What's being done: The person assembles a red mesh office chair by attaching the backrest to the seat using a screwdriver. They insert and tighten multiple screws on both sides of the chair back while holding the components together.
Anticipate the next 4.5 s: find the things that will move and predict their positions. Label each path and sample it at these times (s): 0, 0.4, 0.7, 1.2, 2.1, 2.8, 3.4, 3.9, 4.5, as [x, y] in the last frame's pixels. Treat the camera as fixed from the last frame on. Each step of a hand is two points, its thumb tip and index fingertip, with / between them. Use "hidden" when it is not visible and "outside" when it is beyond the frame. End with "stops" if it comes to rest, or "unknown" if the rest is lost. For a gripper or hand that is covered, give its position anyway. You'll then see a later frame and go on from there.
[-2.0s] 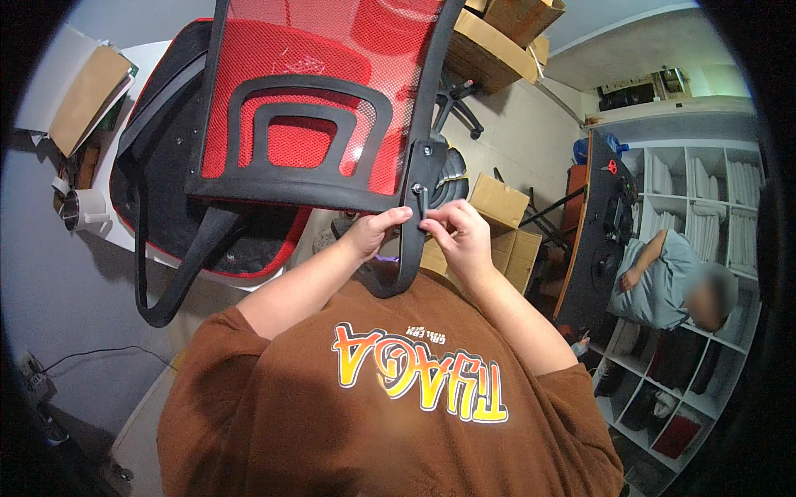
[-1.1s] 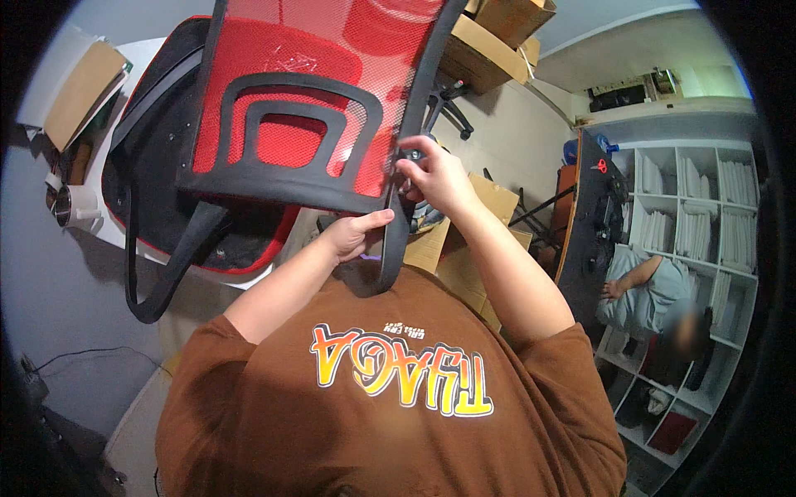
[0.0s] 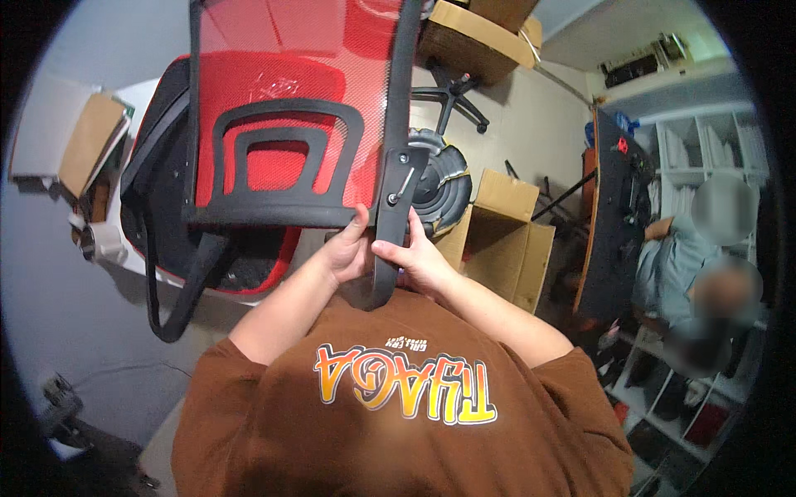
black plastic armrest: [391, 226] [378, 233] [382, 233] [384, 234] [390, 237] [388, 238] [386, 251] [391, 239] [391, 240]
metal hex key: [404, 185] [404, 185] [404, 185] [404, 185] [402, 214] [397, 192] [396, 217] [406, 216] [408, 212]
left hand: [367, 210]/[401, 214] [363, 211]/[389, 214] [369, 212]/[392, 212] [367, 209]/[396, 214] [370, 227]/[394, 221] [364, 236]/[383, 229] [358, 234]/[380, 221] [358, 232]/[382, 222] [355, 230]/[380, 215]
right hand: [373, 242]/[396, 204] [357, 256]/[402, 214] [360, 256]/[405, 215] [405, 214]/[424, 168] [412, 243]/[406, 207] [382, 172]/[384, 169] [382, 231]/[391, 210] [414, 232]/[419, 225] [413, 225]/[422, 222]

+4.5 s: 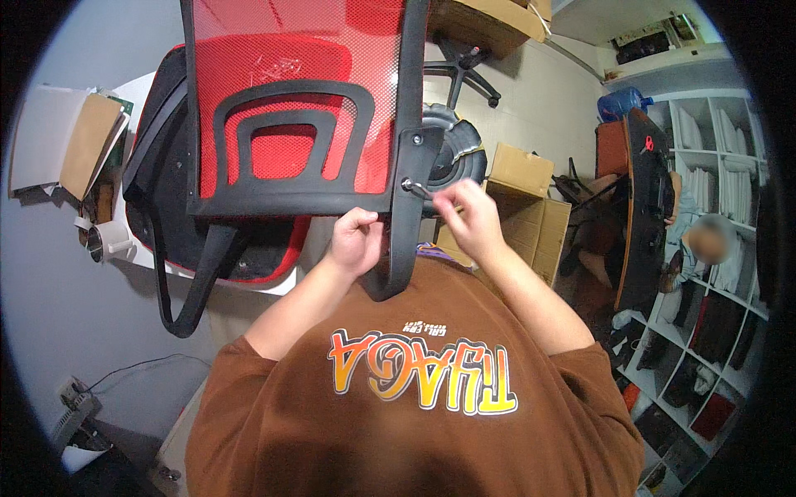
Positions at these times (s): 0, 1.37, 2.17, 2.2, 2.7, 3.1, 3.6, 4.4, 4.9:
black plastic armrest: [405, 220] [406, 218] [413, 224] [413, 224] [418, 214] stops
metal hex key: [422, 191] [418, 191] [422, 191] [421, 191] [423, 177] [438, 171] [434, 172] [439, 170] [423, 161]
silver screw: [408, 184] [406, 183] [413, 188] [413, 188] [417, 182] [421, 177] stops
left hand: [367, 211]/[393, 195] [363, 210]/[391, 185] [390, 213]/[408, 210] [392, 213]/[409, 209] [404, 201]/[419, 200] stops
right hand: [427, 204]/[437, 201] [430, 207]/[432, 194] [413, 196]/[423, 183] [414, 194]/[423, 183] [419, 182]/[430, 174] [439, 175]/[427, 166] [438, 179]/[429, 170] [435, 151]/[438, 151] [405, 159]/[412, 142]

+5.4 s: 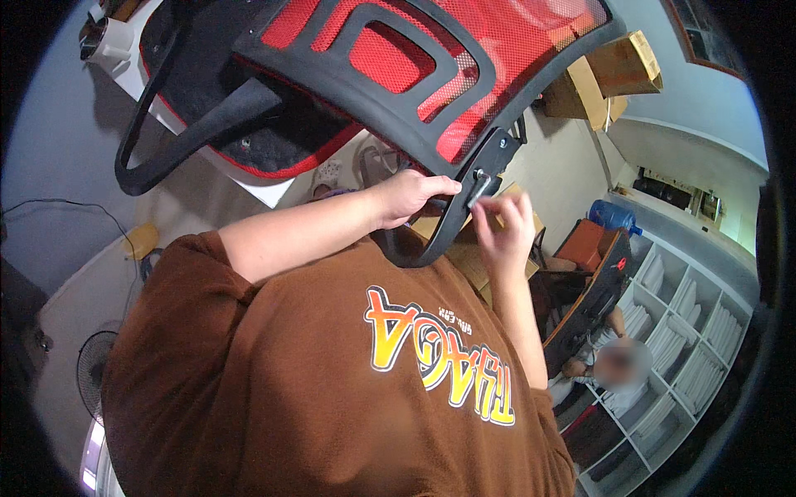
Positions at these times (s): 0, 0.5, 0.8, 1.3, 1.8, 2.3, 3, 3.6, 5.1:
red mesh chair backrest: [429, 22] [430, 22] [424, 16] [426, 12] [425, 16] [421, 19] [424, 19] [473, 21] [464, 27]
black plastic armrest: [459, 205] [459, 206] [460, 205] [449, 207] [447, 204] [445, 206] [446, 206] [447, 182] [445, 181]
metal hex key: [480, 190] [497, 177] [486, 183] [475, 183] [484, 171] [483, 174] [477, 186] [461, 167] [469, 172]
silver screw: [479, 174] [478, 175] [478, 173] [476, 173] [473, 173] [469, 176] [465, 176] [459, 154] [466, 154]
left hand: [455, 184]/[465, 192] [458, 176]/[468, 192] [458, 154]/[475, 204] [431, 170]/[456, 182] [444, 164]/[462, 203] [446, 176]/[460, 206] [445, 178]/[457, 207] [423, 197]/[445, 133] [405, 163]/[457, 145]
right hand: [468, 205]/[482, 204] [499, 163]/[505, 152] [487, 201]/[491, 190] [455, 174]/[465, 167] [485, 141]/[492, 140] [496, 154]/[495, 148] [484, 194]/[486, 199] [461, 184]/[463, 190] [449, 205]/[488, 173]

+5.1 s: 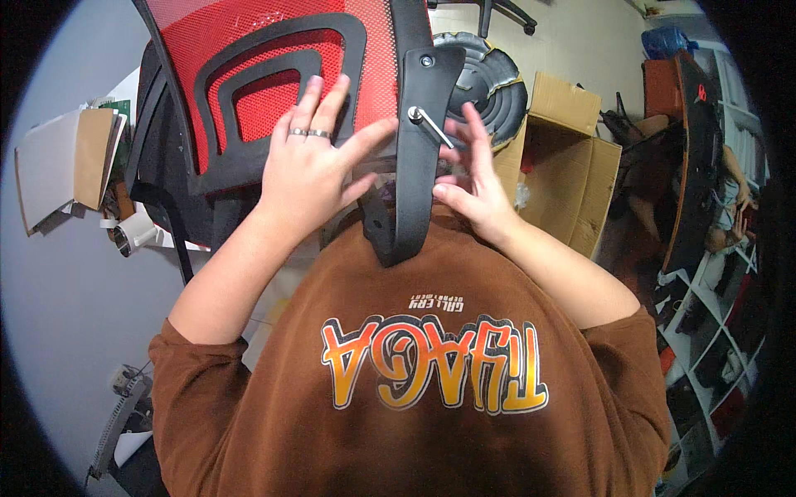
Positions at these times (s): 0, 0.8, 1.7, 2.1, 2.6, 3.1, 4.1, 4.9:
metal hex key: [434, 128] [381, 103] [404, 110] [435, 98] [438, 97] [440, 96] [430, 98] [461, 77]
silver screw: [415, 114] hidden hidden [418, 113] [420, 108] [422, 103] [424, 102] [440, 80]
left hand: [365, 171]/[386, 123] [368, 166]/[387, 152] [367, 166]/[387, 154] [368, 166]/[383, 156] [378, 179]/[390, 181] [406, 119]/[436, 126] [395, 113]/[433, 119] [402, 117]/[438, 121]
right hand: [432, 177]/[460, 109] [387, 111]/[388, 94] [380, 126]/[376, 109] [450, 85]/[455, 82] [373, 100]/[374, 83] [461, 102]/[453, 87] [433, 91]/[430, 82] [447, 87]/[454, 67]

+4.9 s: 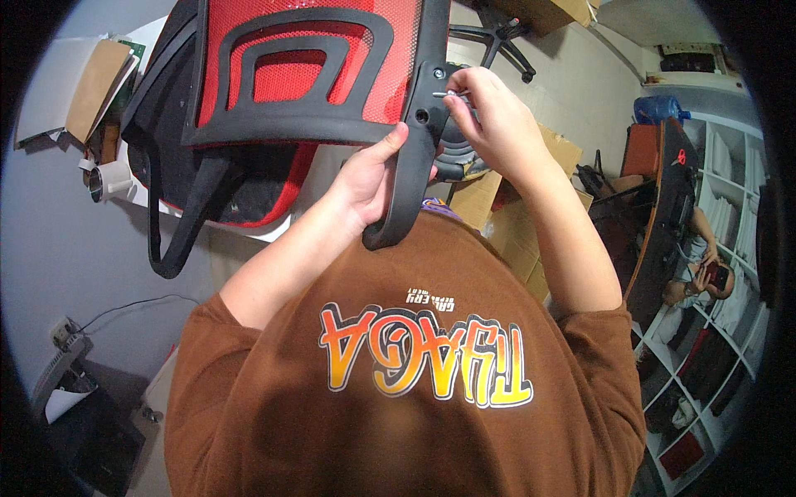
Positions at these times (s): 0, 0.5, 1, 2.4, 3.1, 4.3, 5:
red mesh chair backrest: [313, 22] [318, 20] [317, 23] [306, 21] [330, 11] [333, 13] [322, 22]
black plastic armrest: [417, 153] [400, 165] [397, 169] [369, 183] [377, 177] [381, 174] [389, 182]
metal hex key: [460, 96] [502, 140] [487, 110] [422, 62] [437, 73] [415, 145] [432, 138]
silver screw: [442, 94] [484, 133] [470, 101] [412, 54] [422, 59] [405, 139] [395, 144]
left hand: [399, 120]/[429, 131] [378, 141]/[411, 149] [378, 149]/[418, 168] [338, 148]/[374, 160] [358, 147]/[405, 170] [355, 141]/[404, 157] [372, 142]/[411, 162]
right hand: [447, 101]/[456, 86] [485, 142]/[489, 138] [474, 111]/[478, 101] [407, 62]/[423, 52] [420, 68]/[433, 59] [413, 152]/[418, 139] [404, 150]/[420, 143]

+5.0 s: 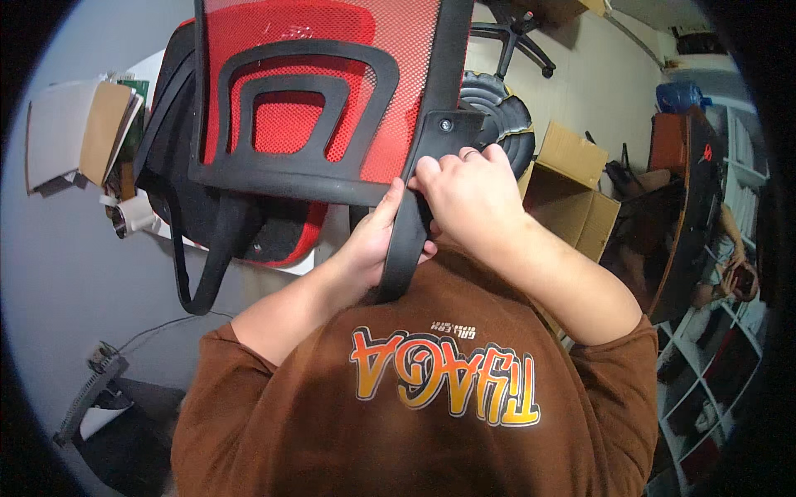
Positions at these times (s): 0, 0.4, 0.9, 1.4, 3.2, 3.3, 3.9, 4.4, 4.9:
red mesh chair backrest: [321, 52] [310, 52] [316, 65] [318, 66] [322, 75] [318, 76] [317, 79] [305, 77] [299, 60]
black plastic armrest: [409, 217] [426, 212] [424, 218] [424, 219] [417, 229] [418, 224] [420, 225] [414, 225] [413, 226]
metal hex key: [449, 177] [459, 172] [441, 180] [436, 182] hidden [408, 167] [443, 186] [429, 203] [432, 204]
silver screw: [412, 183] [431, 177] [431, 177] [428, 177] hidden hidden [436, 179] [429, 183] [421, 187]
left hand: [389, 178]/[431, 195] [404, 174]/[448, 197] [405, 173]/[446, 191] [405, 173]/[443, 194] [396, 180]/[431, 190] [393, 176]/[433, 183] [405, 174]/[438, 189] [402, 168]/[435, 187] [394, 184]/[429, 194]
right hand: [421, 189]/[438, 180] [464, 182]/[456, 163] [457, 188]/[440, 186] [436, 199]/[439, 189] [432, 185]/[398, 163] [428, 177]/[415, 153] [434, 197]/[469, 193] [417, 176]/[448, 195] [438, 203]/[448, 182]

